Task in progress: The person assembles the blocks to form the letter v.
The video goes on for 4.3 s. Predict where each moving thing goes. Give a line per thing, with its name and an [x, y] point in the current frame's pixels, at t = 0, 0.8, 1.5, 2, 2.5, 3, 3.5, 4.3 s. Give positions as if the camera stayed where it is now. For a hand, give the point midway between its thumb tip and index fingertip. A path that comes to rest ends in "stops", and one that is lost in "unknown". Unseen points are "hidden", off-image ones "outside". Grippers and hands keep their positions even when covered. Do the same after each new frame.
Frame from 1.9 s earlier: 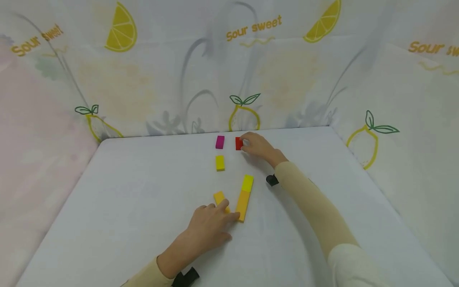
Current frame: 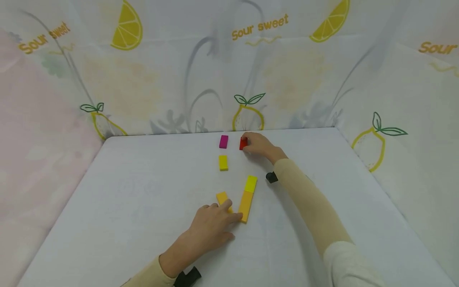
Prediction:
red block: [243, 143] [247, 144] [246, 152] [248, 156] [251, 158] [253, 161] [254, 163] [255, 167]
right hand: [240, 144] [242, 145] [243, 153] [245, 157] [247, 160] [249, 163] [251, 165] [251, 169]

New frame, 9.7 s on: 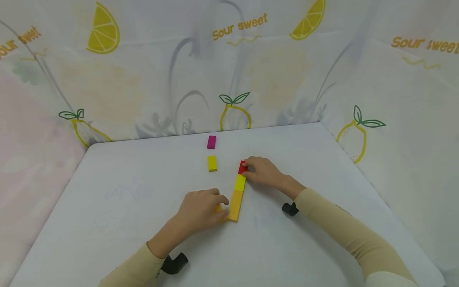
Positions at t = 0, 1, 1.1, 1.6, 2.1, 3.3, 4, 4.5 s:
left hand: [223, 210] [217, 185] [215, 182] [209, 171] [208, 166] stops

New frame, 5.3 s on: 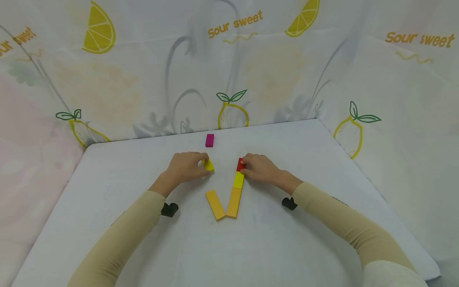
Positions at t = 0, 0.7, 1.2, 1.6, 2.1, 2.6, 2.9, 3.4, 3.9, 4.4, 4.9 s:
yellow block: [209, 165] [207, 170] [206, 174] [205, 178] [205, 181] stops
left hand: [202, 169] [201, 174] [200, 178] [199, 182] [200, 185] stops

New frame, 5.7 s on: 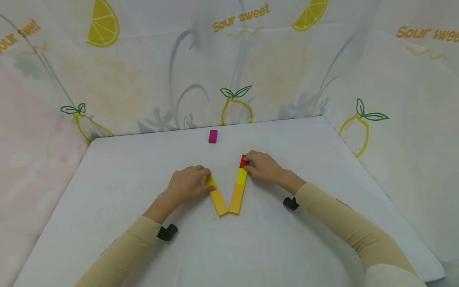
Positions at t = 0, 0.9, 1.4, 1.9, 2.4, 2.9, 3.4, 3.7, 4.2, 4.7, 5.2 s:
left hand: [208, 186] [207, 185] [206, 184] [204, 171] [200, 163] [200, 154] [202, 149] [204, 143] [204, 140] [207, 138] [209, 139]

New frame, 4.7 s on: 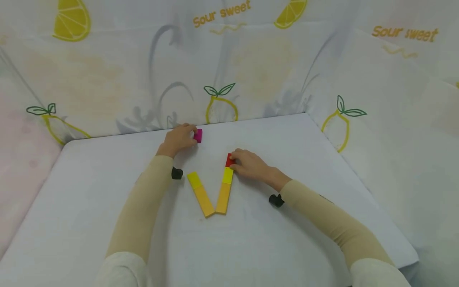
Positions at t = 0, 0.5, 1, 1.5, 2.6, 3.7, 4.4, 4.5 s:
magenta block: [198, 136] [198, 136] [198, 136] [197, 137] [197, 139] [193, 147] [190, 154] [189, 154]
left hand: [191, 138] [193, 138] [193, 139] [193, 140] [193, 143] [189, 151] [185, 158] [184, 158]

